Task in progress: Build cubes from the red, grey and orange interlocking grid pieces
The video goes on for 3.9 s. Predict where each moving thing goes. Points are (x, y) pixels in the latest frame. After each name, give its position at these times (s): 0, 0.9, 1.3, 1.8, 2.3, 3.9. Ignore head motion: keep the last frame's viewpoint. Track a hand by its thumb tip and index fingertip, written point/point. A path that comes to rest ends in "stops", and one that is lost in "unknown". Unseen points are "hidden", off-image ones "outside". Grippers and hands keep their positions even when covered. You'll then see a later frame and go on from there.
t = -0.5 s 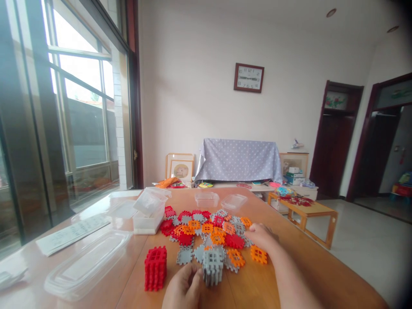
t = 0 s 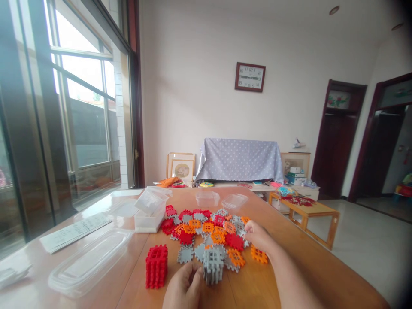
left hand: (203, 268)/(202, 280) (202, 268)/(201, 281) (202, 267)/(202, 280) (201, 270)/(202, 281) (199, 268)/(199, 282) (200, 251)/(219, 247)
right hand: (245, 236)/(247, 233) (241, 240)/(239, 231) (242, 250)/(241, 241) (220, 252)/(209, 238) (235, 246)/(228, 240) (228, 258)/(219, 247)

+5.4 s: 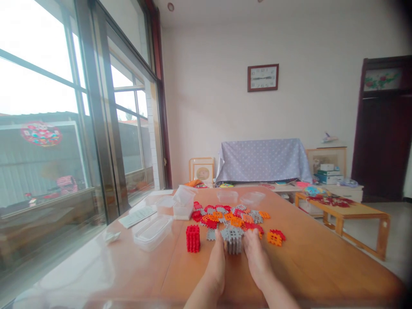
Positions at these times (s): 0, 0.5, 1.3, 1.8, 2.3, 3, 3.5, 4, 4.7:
orange grid piece: (275, 239) (275, 239) (275, 239) (275, 239) (275, 239) (275, 239) hidden hidden (251, 216)
left hand: (218, 232)/(230, 229) (225, 254)/(221, 242) (235, 249)/(232, 223) (235, 245)/(235, 233) (238, 243)/(230, 222) (223, 239)/(221, 247) (225, 237)/(221, 247) (224, 237)/(221, 248) (222, 240)/(223, 238)

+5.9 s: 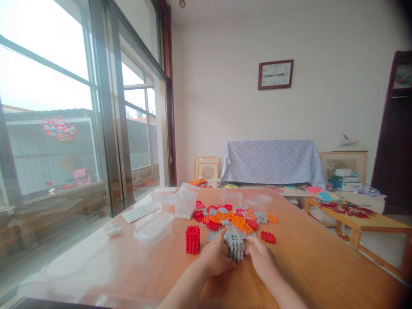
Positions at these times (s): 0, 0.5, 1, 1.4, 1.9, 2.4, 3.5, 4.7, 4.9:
left hand: (234, 267)/(225, 231) (233, 262)/(232, 237) (235, 260)/(233, 240) (235, 261)/(231, 241) (234, 261)/(232, 242) (236, 262)/(232, 239) (231, 259)/(229, 238) unknown
right hand: (251, 247)/(245, 238) (252, 244)/(246, 238) (257, 235)/(252, 234) (252, 237)/(247, 234) (248, 240)/(245, 235) (250, 239)/(247, 233) (248, 239)/(245, 233) (254, 240)/(250, 233) (264, 240)/(261, 233)

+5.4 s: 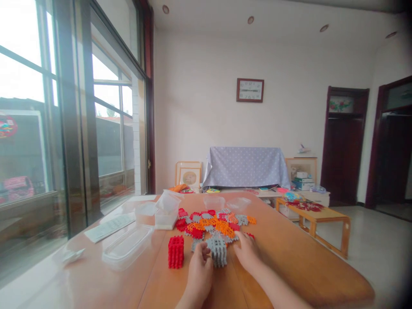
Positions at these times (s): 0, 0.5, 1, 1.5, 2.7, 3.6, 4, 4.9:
left hand: (209, 260)/(208, 247) (210, 258)/(208, 246) (209, 261)/(208, 246) (210, 265)/(210, 247) (214, 269)/(212, 247) stops
right hand: (237, 247)/(234, 233) (232, 240)/(229, 232) (232, 251)/(225, 237) (224, 266)/(218, 242) (225, 268)/(219, 251) (227, 268)/(220, 255) (227, 270)/(222, 253) (231, 230)/(231, 226)

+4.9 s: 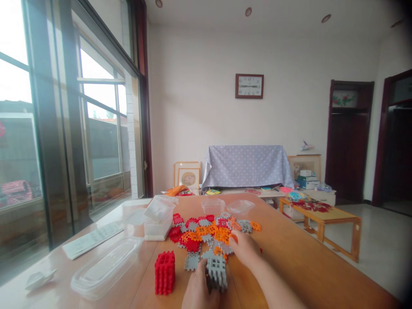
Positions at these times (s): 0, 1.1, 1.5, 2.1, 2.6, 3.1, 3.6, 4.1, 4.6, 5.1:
flat grey toothed piece: hidden (238, 243) (238, 241) (243, 272) (243, 273) (244, 273) (244, 273) hidden hidden hidden
flat grey toothed piece: hidden hidden hidden hidden (227, 251) (233, 242) (246, 268) (243, 268) stops
right hand: (232, 241)/(231, 236) (238, 247)/(236, 239) (240, 243)/(240, 247) (250, 263)/(253, 267) (230, 257)/(227, 251) (239, 242)/(237, 245) (251, 260)/(246, 254) (248, 282)/(243, 259) (244, 281)/(243, 265) (247, 268)/(247, 259)

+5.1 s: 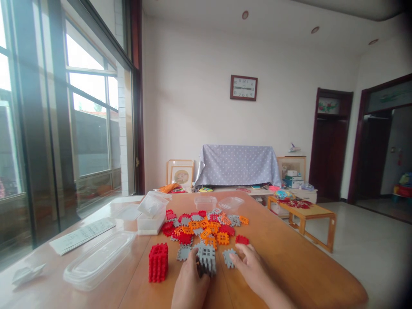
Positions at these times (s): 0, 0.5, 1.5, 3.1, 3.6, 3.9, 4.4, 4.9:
flat grey toothed piece: hidden hidden hidden (211, 227) (211, 227) (212, 229) (218, 226) (229, 252)
right hand: (234, 256)/(235, 249) (243, 249)/(241, 256) (236, 237)/(233, 233) (213, 229)/(213, 231) (224, 220)/(222, 223) (214, 235)/(214, 228) (222, 234)/(216, 224) (240, 261)/(227, 245)

